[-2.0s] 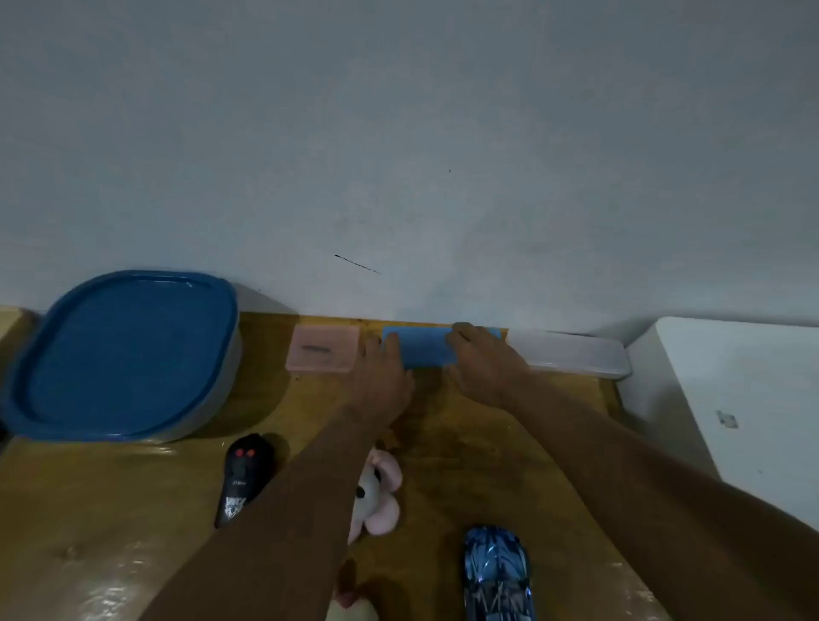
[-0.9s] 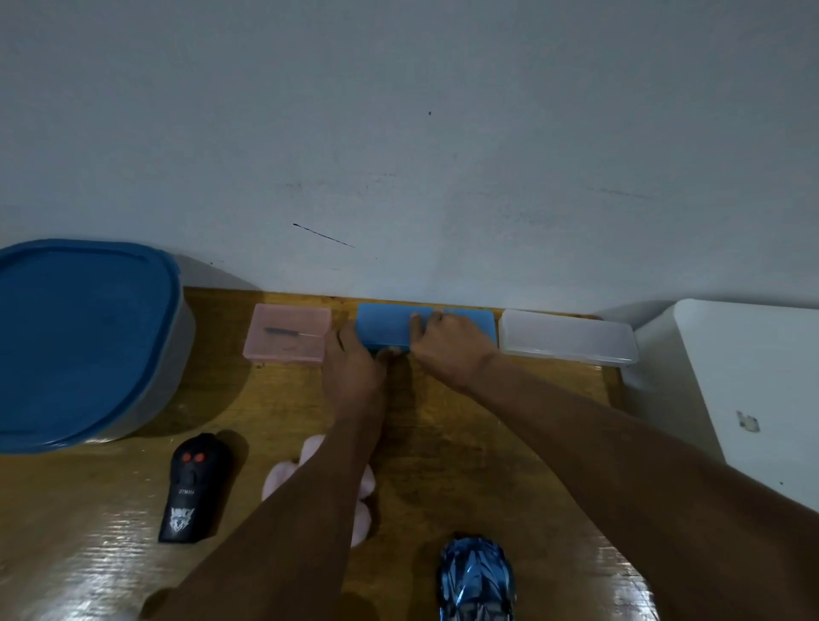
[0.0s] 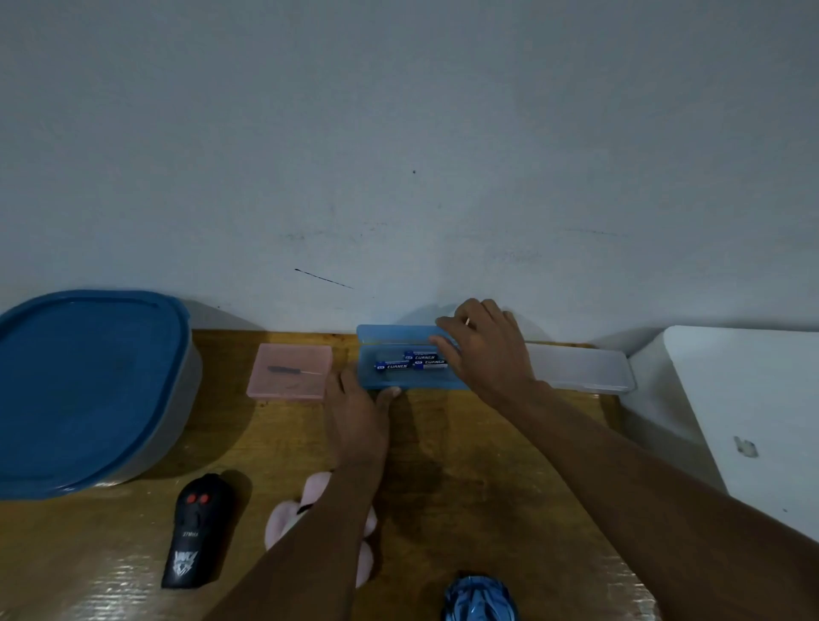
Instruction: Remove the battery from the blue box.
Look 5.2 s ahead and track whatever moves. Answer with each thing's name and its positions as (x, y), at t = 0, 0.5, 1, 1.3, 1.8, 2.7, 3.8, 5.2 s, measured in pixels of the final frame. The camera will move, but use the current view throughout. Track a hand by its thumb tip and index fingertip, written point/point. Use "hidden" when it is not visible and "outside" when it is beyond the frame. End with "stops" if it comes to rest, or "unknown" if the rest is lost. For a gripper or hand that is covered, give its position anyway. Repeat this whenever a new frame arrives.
bunch of three batteries: (413, 360) (395, 364) (385, 375) (379, 380) (414, 367) (416, 427) (444, 419) (444, 419)
left hand: (395, 384)/(357, 367) (393, 387)/(360, 364) (385, 393)/(359, 365) (384, 395)/(357, 367) (384, 395)/(358, 365) (389, 385)/(362, 363) (393, 386)/(365, 360) (379, 370)/(361, 348)
right hand: (439, 338)/(446, 324) (410, 365)/(413, 360) (394, 373)/(397, 372) (388, 369)/(396, 372) (397, 360)/(416, 371) (405, 418)/(420, 416) (481, 341)/(489, 325) (481, 379)/(482, 380)

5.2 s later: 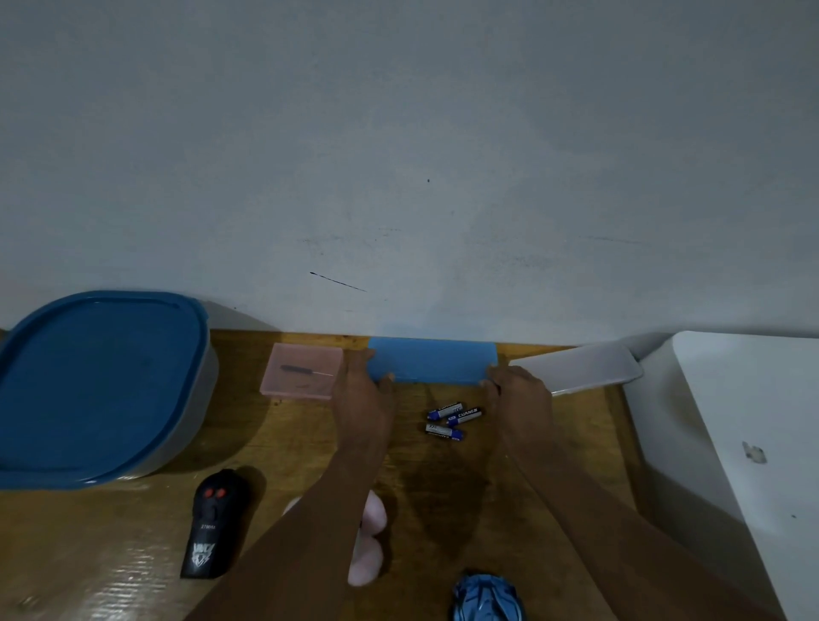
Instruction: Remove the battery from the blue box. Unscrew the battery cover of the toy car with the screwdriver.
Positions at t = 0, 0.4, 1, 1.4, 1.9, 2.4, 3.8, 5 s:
small black screwdriver: (305, 370) (305, 370) (305, 370) hidden hidden hidden (321, 366) outside
left hand: (388, 371)/(370, 350) (388, 375)/(373, 343) (263, 424)/(255, 400) (259, 405)/(266, 385) (268, 395)/(277, 388) (268, 394)/(279, 389) (271, 416)/(273, 386) outside/(468, 614)
right hand: (488, 381)/(490, 382) (485, 381)/(488, 367) (348, 406)/(350, 391) (296, 404)/(293, 379) (296, 402)/(298, 381) (277, 378)/(289, 362) (311, 379)/(323, 360) outside

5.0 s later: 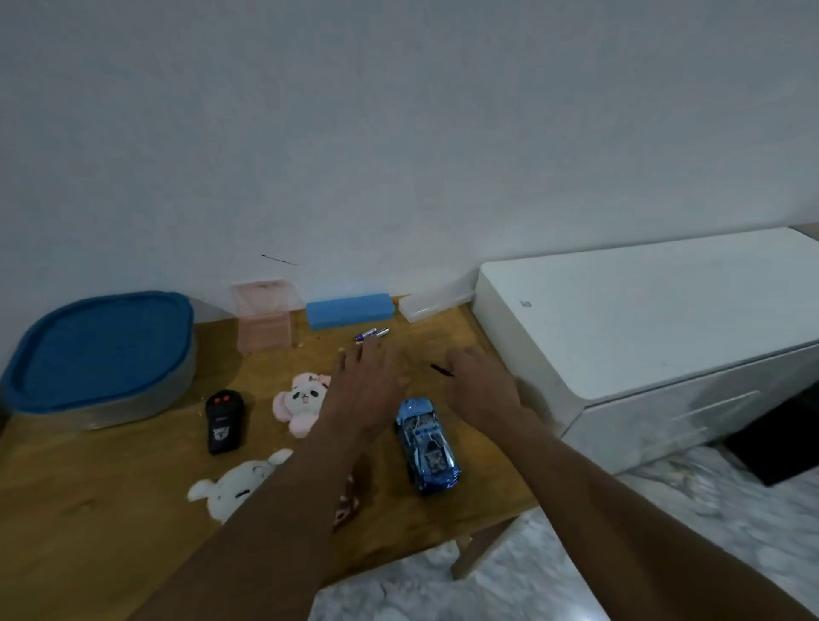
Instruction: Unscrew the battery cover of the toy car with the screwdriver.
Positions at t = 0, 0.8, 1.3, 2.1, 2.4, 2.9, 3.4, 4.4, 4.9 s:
small black screwdriver: (444, 371) (501, 399) (492, 407) (491, 375) (480, 348) (445, 340) (461, 313) (457, 297) (453, 298)
blue toy car: (426, 444) (416, 446) (402, 448) (396, 419) (402, 396) (404, 400) (416, 382) (406, 367) (405, 368)
black battery cover: hidden hidden hidden hidden (430, 389) (415, 398) (429, 377) (426, 357) (423, 359)
left hand: (404, 374)/(393, 347) (462, 421)/(430, 389) (456, 441)/(416, 398) (446, 386)/(406, 384) (428, 376)/(419, 378) (409, 396)/(395, 371) (443, 402)/(396, 329) (436, 385)/(390, 317) (432, 387)/(390, 318)
right hand: (449, 369)/(449, 368) (489, 403)/(480, 396) (488, 416)/(469, 400) (482, 379)/(468, 365) (471, 353)/(461, 336) (445, 346)/(441, 328) (459, 321)/(451, 298) (447, 298)/(455, 296) (439, 302)/(455, 300)

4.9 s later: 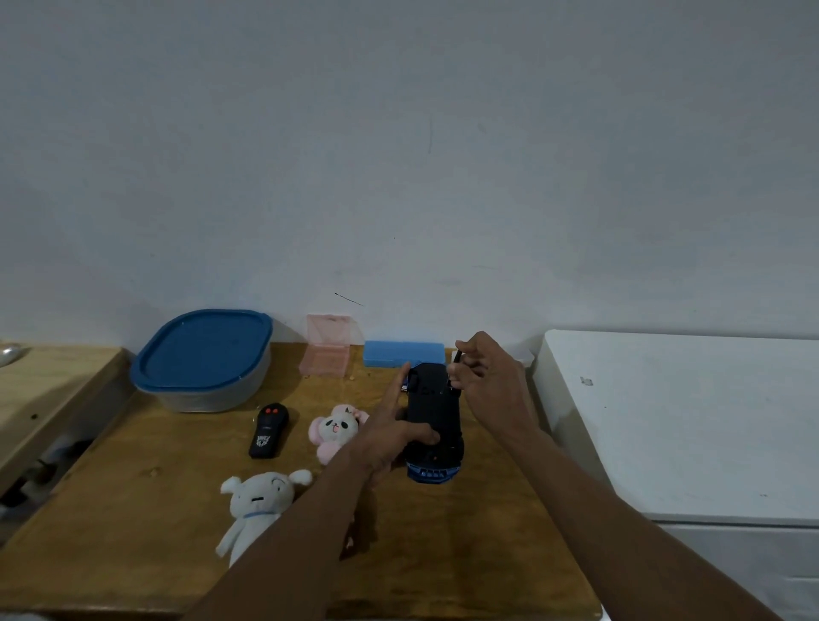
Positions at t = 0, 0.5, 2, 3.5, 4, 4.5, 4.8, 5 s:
small black screwdriver: (457, 360) (448, 380) (457, 393) (518, 464) (546, 514) (549, 530) (552, 537) (553, 539)
blue toy car: (434, 421) (435, 442) (437, 457) (482, 523) (486, 537) (479, 532) stops
black battery cover: (434, 415) (435, 434) (438, 449) (482, 515) (485, 529) (479, 523) stops
left hand: (434, 445)/(412, 368) (436, 465)/(418, 387) (436, 481)/(421, 398) (486, 550)/(459, 462) (494, 561)/(456, 478) (488, 555)/(449, 475) stops
right hand: (454, 361)/(463, 362) (445, 379)/(451, 379) (461, 385)/(460, 369) (511, 451)/(518, 437) (531, 517)/(537, 506) (533, 524)/(540, 522) stops

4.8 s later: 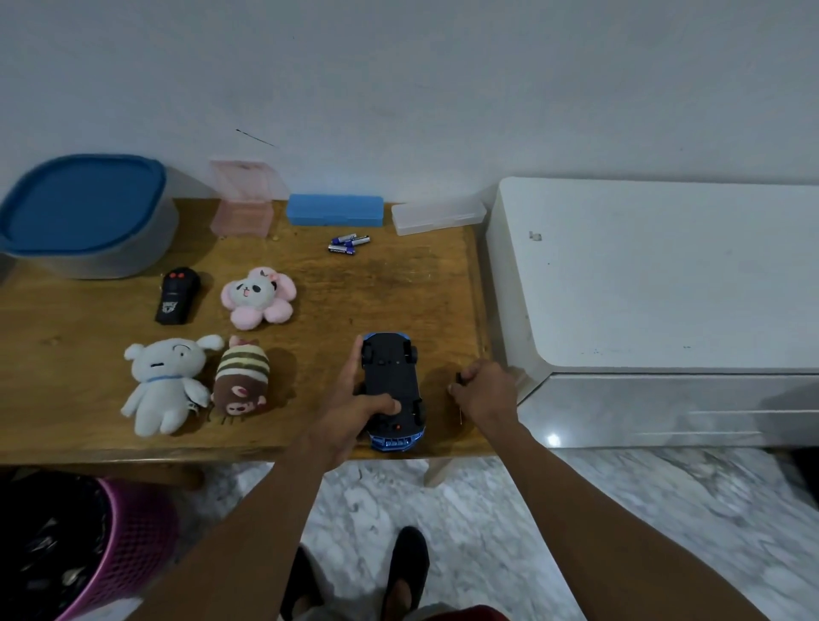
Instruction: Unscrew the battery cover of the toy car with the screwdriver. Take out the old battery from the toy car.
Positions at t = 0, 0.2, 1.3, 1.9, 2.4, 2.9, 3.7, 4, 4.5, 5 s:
blue toy car: (392, 391) (387, 390) (344, 331) (322, 330) (330, 326) (341, 326) (361, 388) (362, 393) (358, 397) (350, 367)
black battery cover: (392, 384) (388, 381) (353, 324) (326, 319) (331, 314) (346, 303) (431, 408) stops
blue and white battery: hidden hidden hidden hidden hidden hidden (360, 370) (360, 378) (356, 380) (349, 348)
blue and white battery: hidden hidden hidden hidden hidden hidden (359, 381) (362, 388) (358, 390) (350, 359)
left hand: (397, 410)/(367, 338) (392, 410)/(362, 337) (338, 366)/(334, 266) (315, 363)/(311, 265) (322, 356)/(312, 261) (333, 357)/(322, 261) (359, 423)/(334, 335) (363, 431)/(335, 343) (360, 433)/(328, 345) (349, 402)/(325, 309)
right hand: (450, 382)/(461, 379) (448, 383)/(462, 379) (338, 312)/(339, 281) (307, 316)/(309, 284) (325, 301)/(308, 273) (353, 283)/(329, 273) (446, 386)/(422, 385) (443, 396)/(419, 389) (432, 385)/(417, 385) (376, 346)/(370, 340)

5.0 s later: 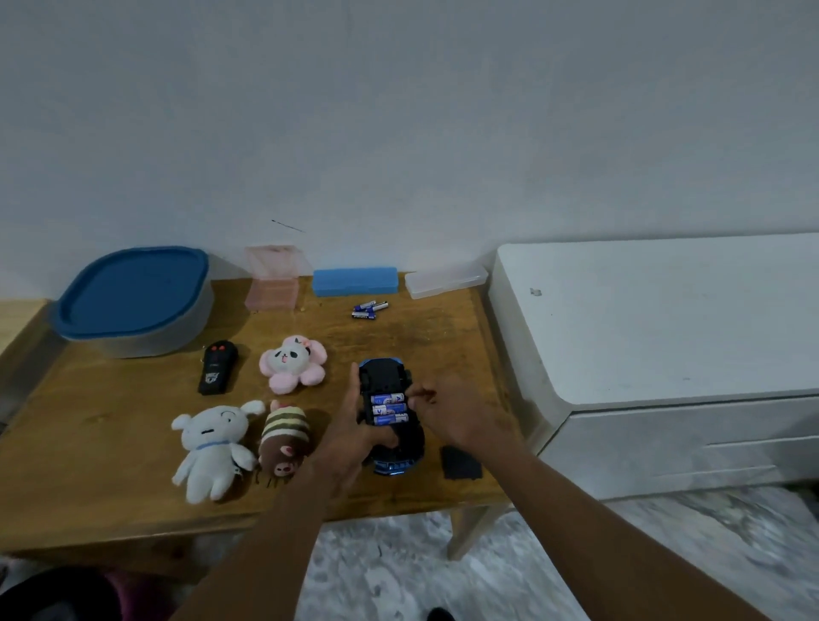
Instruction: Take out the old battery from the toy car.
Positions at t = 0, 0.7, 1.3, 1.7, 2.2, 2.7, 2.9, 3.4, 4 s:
blue toy car: (390, 416) (349, 379) (352, 378) (365, 384) (395, 383) (406, 420) (388, 427) (372, 430) (381, 414)
blue and white battery: (388, 398) (347, 361) (351, 361) (359, 362) (429, 355) hidden hidden hidden hidden
blue and white battery: (389, 408) (350, 371) (351, 372) (364, 376) (394, 377) (403, 411) (383, 418) (369, 421) (398, 379)
left hand: (393, 449)/(363, 365) (357, 390)/(338, 324) (353, 405)/(329, 321) (371, 409)/(340, 325) (397, 416)/(371, 331) (404, 454)/(395, 361) (385, 460)/(380, 367) (368, 465)/(368, 368) (377, 444)/(371, 355)
right hand: (413, 394)/(406, 390) (371, 362)/(368, 364) (360, 360)/(370, 363) (369, 357)/(378, 354) (437, 343)/(427, 338) (410, 405)/(401, 396) (394, 416)/(376, 407) (377, 415)/(350, 407) (385, 383)/(385, 375)

